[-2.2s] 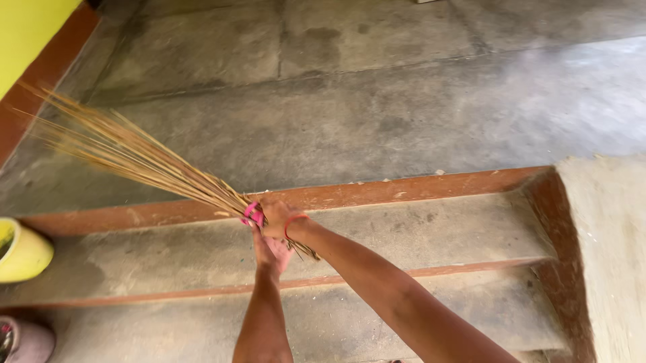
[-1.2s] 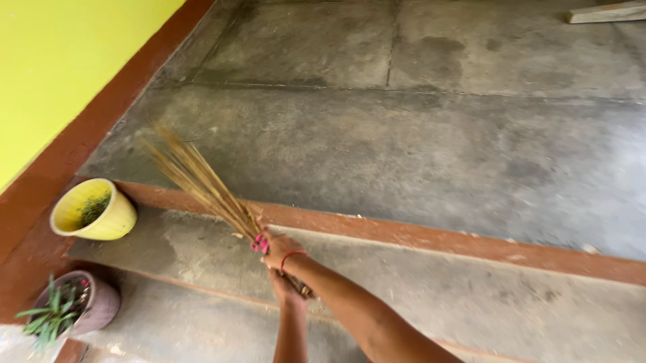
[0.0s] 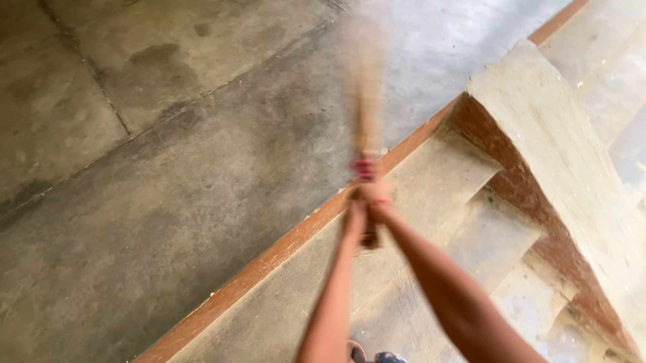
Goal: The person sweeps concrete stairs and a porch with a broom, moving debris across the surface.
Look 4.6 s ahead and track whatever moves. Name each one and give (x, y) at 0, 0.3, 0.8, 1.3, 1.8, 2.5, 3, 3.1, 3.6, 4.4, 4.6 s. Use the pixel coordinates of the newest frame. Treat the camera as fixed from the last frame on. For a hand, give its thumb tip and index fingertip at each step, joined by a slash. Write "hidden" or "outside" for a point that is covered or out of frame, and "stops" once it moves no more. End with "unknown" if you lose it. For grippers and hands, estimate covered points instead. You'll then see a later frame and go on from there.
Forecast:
stick broom with pink tie: (365, 131) (204, 156) (404, 98) (344, 77) (383, 87) (434, 92) (566, 265) (604, 244) (578, 144) (549, 173) (521, 201)
left hand: (360, 195)/(360, 196) (239, 199)/(257, 185) (363, 135)/(365, 140) (332, 128)/(337, 138) (346, 140)/(347, 148) (413, 138)/(409, 141) (526, 252)/(516, 256) (543, 229)/(542, 233) (526, 193)/(516, 207) (518, 238)/(517, 234) (486, 258)/(481, 264)
right hand: (357, 179)/(363, 175) (245, 199)/(239, 187) (373, 134)/(375, 130) (334, 123)/(344, 114) (359, 134)/(380, 122) (421, 136)/(417, 138) (522, 255)/(518, 259) (537, 239)/(534, 240) (533, 193)/(546, 188) (515, 230)/(520, 221) (494, 252)/(493, 246)

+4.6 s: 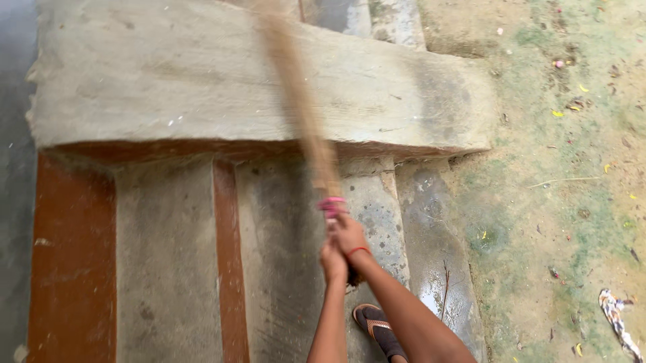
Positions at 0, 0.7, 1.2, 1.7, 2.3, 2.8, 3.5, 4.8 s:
stick broom with pink tie: (317, 151) (168, 121) outside outside outside outside outside outside
left hand: (333, 231)/(338, 231) (181, 203)/(189, 207) (119, 343)/(146, 325) (5, 313)/(43, 300) outside outside outside outside
right hand: (332, 223)/(330, 214) (182, 189)/(199, 161) outside outside/(6, 281) outside outside outside outside

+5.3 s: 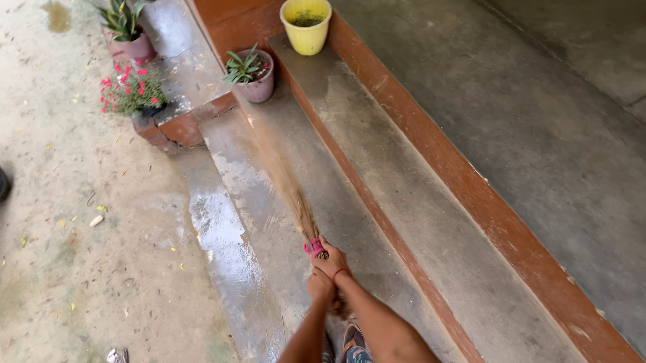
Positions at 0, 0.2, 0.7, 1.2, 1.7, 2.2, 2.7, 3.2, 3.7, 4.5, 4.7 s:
stick broom with pink tie: (301, 210) (339, 218) (322, 230) (297, 216) (275, 193) (227, 241) (222, 254) (192, 246) (218, 172) (337, 165) (384, 202)
left hand: (313, 262)/(321, 275) (324, 267)/(321, 271) (322, 268)/(322, 275) (301, 258)/(308, 269) (275, 242)/(282, 248) (236, 283)/(248, 287) (240, 294)/(239, 298) (215, 281)/(225, 288) (219, 219)/(224, 230) (313, 206)/(313, 219) (353, 235)/(361, 254)
right hand: (314, 261)/(324, 237) (314, 253)/(330, 241) (312, 258)/(320, 251) (298, 256)/(304, 245) (270, 233)/(281, 216) (228, 271)/(235, 254) (228, 285)/(229, 267) (206, 273)/(209, 253) (213, 214)/(229, 194) (300, 210)/(329, 196) (343, 235)/(372, 230)

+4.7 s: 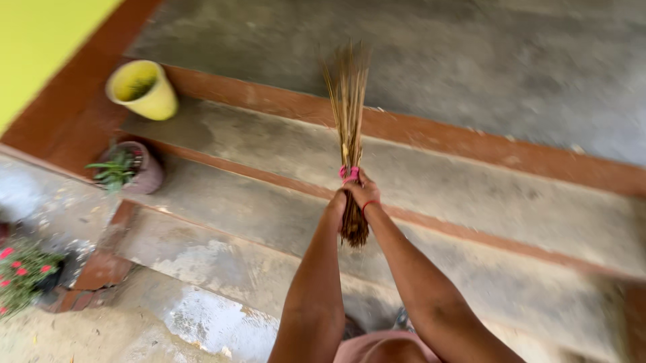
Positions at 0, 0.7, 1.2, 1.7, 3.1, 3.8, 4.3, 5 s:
stick broom with pink tie: (349, 141) (543, 153) (541, 177) (547, 154) (493, 130) (587, 148) outside outside
left hand: (347, 185)/(364, 195) (520, 185)/(512, 199) (529, 218)/(521, 237) (537, 186)/(523, 204) (469, 145)/(471, 168) (551, 160)/(533, 179) (619, 145)/(596, 166) outside/(644, 130)
right hand: (344, 186)/(357, 168) (536, 184)/(523, 186) (534, 217)/(515, 234) (550, 189)/(527, 208) (463, 143)/(454, 162) (560, 148)/(542, 167) (636, 121)/(611, 138) outside

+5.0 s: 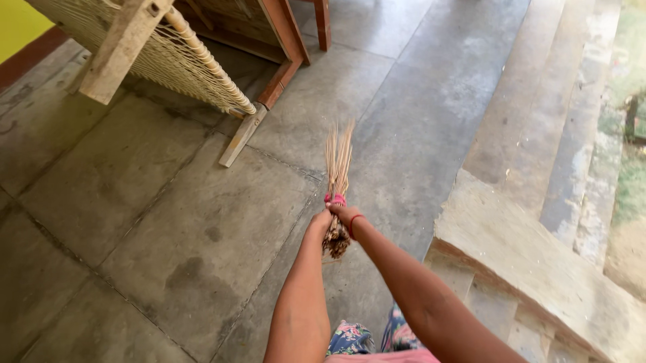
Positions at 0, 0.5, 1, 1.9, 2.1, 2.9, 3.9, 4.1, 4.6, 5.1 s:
stick broom with pink tie: (336, 183) (312, 172) (332, 181) (342, 139) (335, 149) (392, 122) (409, 131) (393, 146) (450, 192) (404, 169)
left hand: (331, 203)/(338, 218) (331, 206)/(342, 210) (349, 210)/(364, 217) (361, 173)/(376, 183) (354, 188)/(367, 192) (384, 158)/(385, 168) (396, 170)/(399, 190) (385, 186)/(388, 208) (417, 219)/(408, 240) (406, 210)/(417, 231)
right hand: (326, 205)/(332, 217) (331, 203)/(337, 208) (352, 211)/(361, 215) (365, 173)/(376, 169) (364, 176)/(363, 165) (384, 164)/(391, 179) (398, 167)/(405, 185) (389, 181)/(396, 199) (426, 218)/(424, 239) (410, 203)/(420, 217)

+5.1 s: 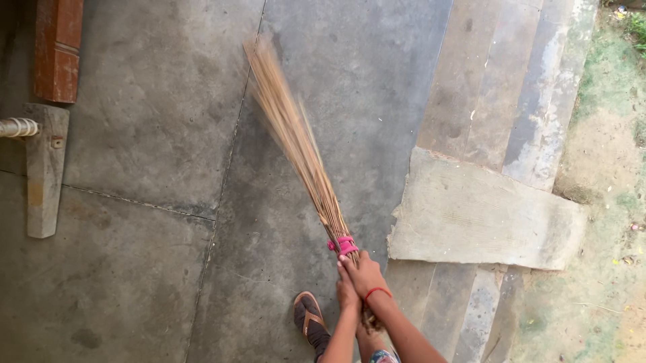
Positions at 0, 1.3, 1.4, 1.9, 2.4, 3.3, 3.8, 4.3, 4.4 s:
stick broom with pink tie: (321, 197) (355, 137) (359, 124) (214, 180) (328, 164) (332, 150) (264, 160) (232, 98) (227, 83)
left hand: (340, 261)/(359, 271) (321, 188)/(320, 208) (318, 187)/(318, 206) (252, 234)/(286, 228) (304, 227)/(307, 247) (310, 208)/(307, 230) (275, 217)/(301, 214) (240, 152)/(266, 153) (237, 139)/(262, 144)
right hand: (343, 258)/(358, 262) (331, 188)/(337, 203) (328, 182)/(333, 193) (252, 231)/(271, 225) (314, 222)/(321, 236) (318, 207)/(322, 212) (279, 211)/(295, 210) (244, 145)/(263, 153) (238, 131)/(256, 141)

